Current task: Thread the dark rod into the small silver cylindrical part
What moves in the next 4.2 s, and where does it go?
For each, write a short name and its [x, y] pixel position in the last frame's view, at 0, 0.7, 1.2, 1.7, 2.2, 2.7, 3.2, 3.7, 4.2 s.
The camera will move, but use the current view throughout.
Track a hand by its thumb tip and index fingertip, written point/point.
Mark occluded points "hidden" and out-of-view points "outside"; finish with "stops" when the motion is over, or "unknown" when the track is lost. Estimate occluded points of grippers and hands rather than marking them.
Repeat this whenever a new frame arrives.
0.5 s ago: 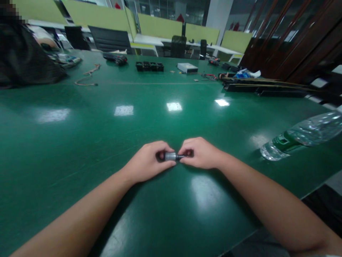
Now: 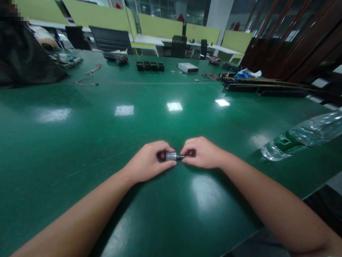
right hand: [185, 160]/[182, 159] [189, 160]/[187, 158] [197, 157]/[194, 154] [180, 160]/[178, 156] [180, 159]/[177, 155] [181, 160]/[178, 157] [182, 160]/[179, 158] stops

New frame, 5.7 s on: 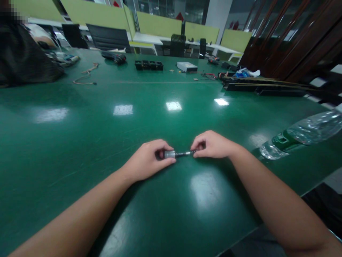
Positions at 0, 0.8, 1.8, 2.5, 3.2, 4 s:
right hand: [195, 157]/[191, 154] [179, 159]/[177, 156] [182, 159]/[177, 158] [185, 159]/[181, 158] [186, 160]/[183, 158] [194, 159]/[191, 155]

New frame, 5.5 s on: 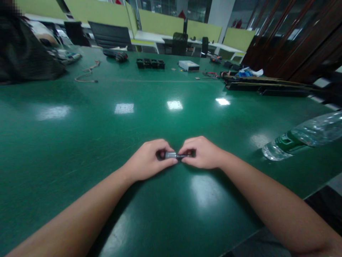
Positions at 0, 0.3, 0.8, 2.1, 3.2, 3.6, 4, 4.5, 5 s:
right hand: [185, 160]/[179, 158] [186, 160]/[181, 159] [188, 160]/[183, 158] [181, 159]/[177, 156] [184, 160]/[178, 158] [186, 159]/[181, 158] [187, 159]/[182, 158] [190, 159]/[185, 158] [194, 158]/[189, 156]

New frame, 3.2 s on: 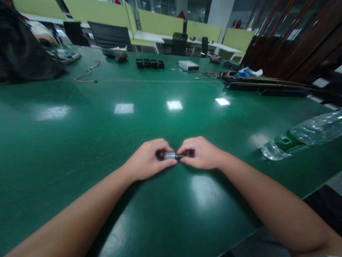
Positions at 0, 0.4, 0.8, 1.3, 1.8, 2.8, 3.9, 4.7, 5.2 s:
right hand: [183, 160]/[178, 158] [185, 159]/[180, 158] [187, 159]/[182, 158] [189, 159]/[185, 158] [194, 158]/[189, 156] [180, 158]/[176, 155] [182, 159]/[178, 157] [185, 158]/[181, 157] [188, 158]/[185, 157]

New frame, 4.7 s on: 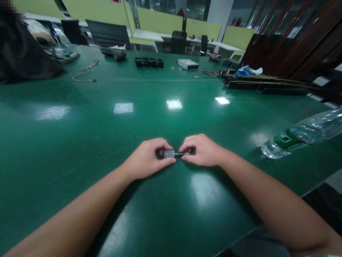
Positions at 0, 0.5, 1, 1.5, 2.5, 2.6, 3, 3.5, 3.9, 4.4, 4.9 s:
right hand: [185, 157]/[180, 156] [188, 157]/[184, 155] [197, 154]/[193, 152] [179, 157]/[174, 154] [183, 158]/[178, 156] [183, 158]/[178, 156] [186, 157]/[182, 156] [196, 153]/[193, 151] [188, 157]/[185, 153] [182, 157]/[178, 155] [180, 159]/[177, 156]

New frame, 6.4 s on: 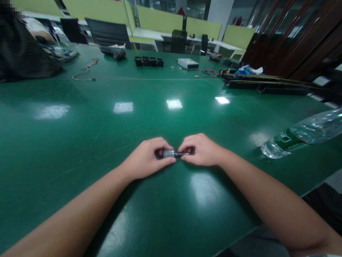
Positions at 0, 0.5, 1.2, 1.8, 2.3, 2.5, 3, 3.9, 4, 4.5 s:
right hand: [184, 157]/[180, 156] [189, 156]/[185, 154] [185, 157]/[183, 154] [179, 157]/[175, 154] [179, 157]/[175, 154] [181, 157]/[177, 155] [183, 157]/[180, 155] [193, 155]/[190, 151] [189, 156]/[187, 151] [178, 157]/[174, 154]

